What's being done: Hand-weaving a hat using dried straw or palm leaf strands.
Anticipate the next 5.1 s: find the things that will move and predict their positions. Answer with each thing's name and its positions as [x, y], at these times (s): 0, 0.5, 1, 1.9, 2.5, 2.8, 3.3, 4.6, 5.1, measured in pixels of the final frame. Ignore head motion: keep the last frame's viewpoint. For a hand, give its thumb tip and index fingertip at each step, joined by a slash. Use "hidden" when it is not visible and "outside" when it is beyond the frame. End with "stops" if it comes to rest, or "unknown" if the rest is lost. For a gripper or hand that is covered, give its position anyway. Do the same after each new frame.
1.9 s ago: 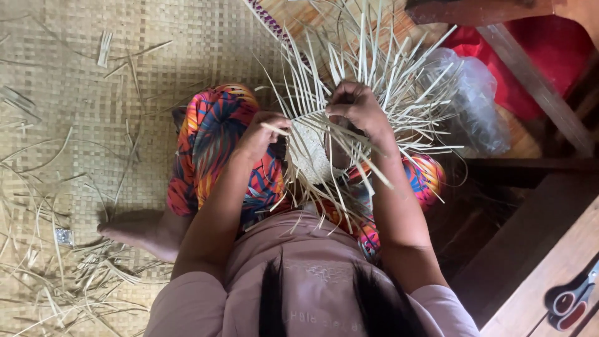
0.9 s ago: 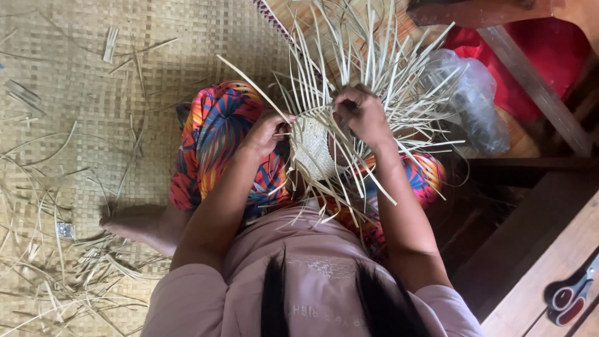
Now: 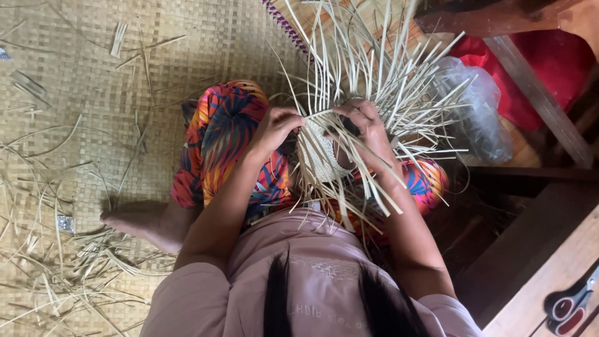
left hand: [303, 124]/[300, 132] [302, 124]/[297, 134] [301, 124]/[302, 128] [303, 124]/[303, 118] [305, 121]/[302, 116] stops
right hand: [328, 131]/[333, 112] [308, 127]/[307, 122] [311, 124]/[309, 122] [312, 121]/[311, 119] [308, 114]/[312, 113] [304, 113]/[309, 114] [317, 130]/[310, 124] [314, 119]/[314, 117] [318, 130]/[311, 122]

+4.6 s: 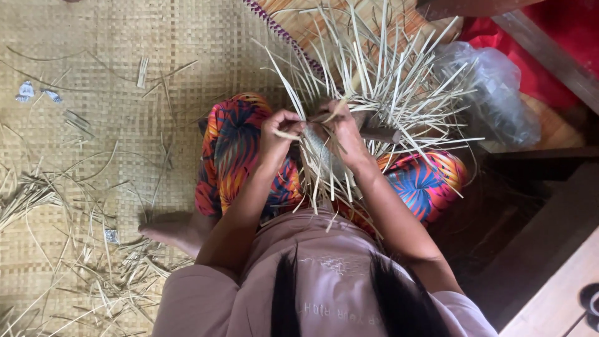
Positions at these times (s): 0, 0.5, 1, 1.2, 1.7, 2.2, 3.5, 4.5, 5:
partly woven straw hat on a wooden mould: [341, 139] [341, 140] [342, 134] [342, 134] [345, 134] [350, 131] [352, 134] [354, 138] [353, 139]
left hand: [307, 124]/[301, 118] [304, 122]/[302, 122] [306, 125]/[304, 129] [313, 127]/[310, 128] [312, 121]/[310, 124] [319, 114]/[318, 122] [325, 116]/[322, 115] [327, 120]/[328, 120] [305, 124]/[309, 105]
right hand: [311, 125]/[311, 123] [312, 136]/[307, 129] [317, 115]/[312, 116] [314, 111]/[313, 110] [313, 111]/[312, 106] [320, 133]/[317, 130] [319, 106]/[324, 103] [320, 110]/[329, 106] [325, 111]/[328, 108]

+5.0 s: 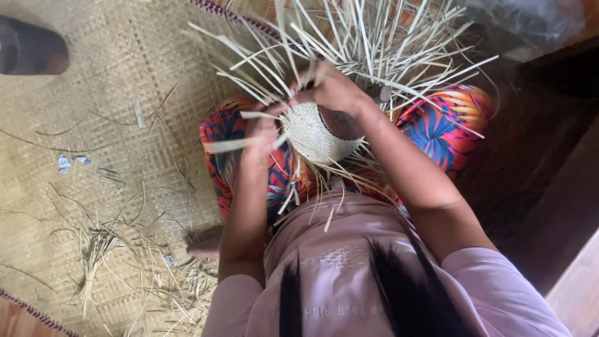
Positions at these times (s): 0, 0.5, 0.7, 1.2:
left hand: [280, 120]/[277, 99] [288, 98]/[288, 97] [293, 99]/[292, 98] [286, 96]/[287, 98]
right hand: [290, 103]/[291, 98] [313, 130]/[329, 104] [312, 153]/[312, 127] [321, 171]/[311, 133]

